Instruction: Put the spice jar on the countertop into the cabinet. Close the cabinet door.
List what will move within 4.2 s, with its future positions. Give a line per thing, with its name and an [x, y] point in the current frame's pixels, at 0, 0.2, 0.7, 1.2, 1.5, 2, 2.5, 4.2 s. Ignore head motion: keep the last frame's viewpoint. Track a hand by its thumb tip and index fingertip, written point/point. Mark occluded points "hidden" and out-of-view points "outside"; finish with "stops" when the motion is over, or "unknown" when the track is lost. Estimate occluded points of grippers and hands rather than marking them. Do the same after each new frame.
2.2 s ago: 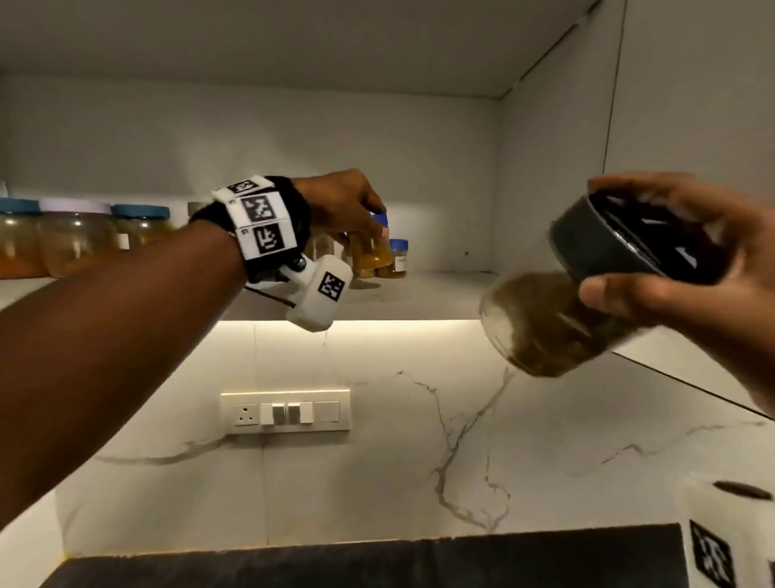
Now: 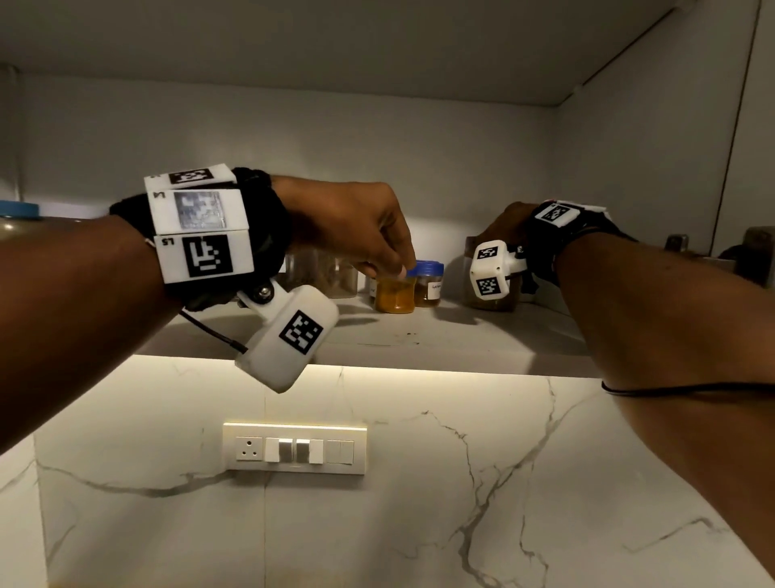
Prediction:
left hand: [406, 262]/[417, 262] [391, 264]/[399, 262] [390, 267]/[385, 260] [396, 277]/[389, 266] [381, 230]/[377, 224] unknown
right hand: [470, 249]/[488, 248] [458, 250]/[489, 259] [484, 235]/[511, 251] [482, 243]/[508, 262] [484, 221]/[511, 235] unknown

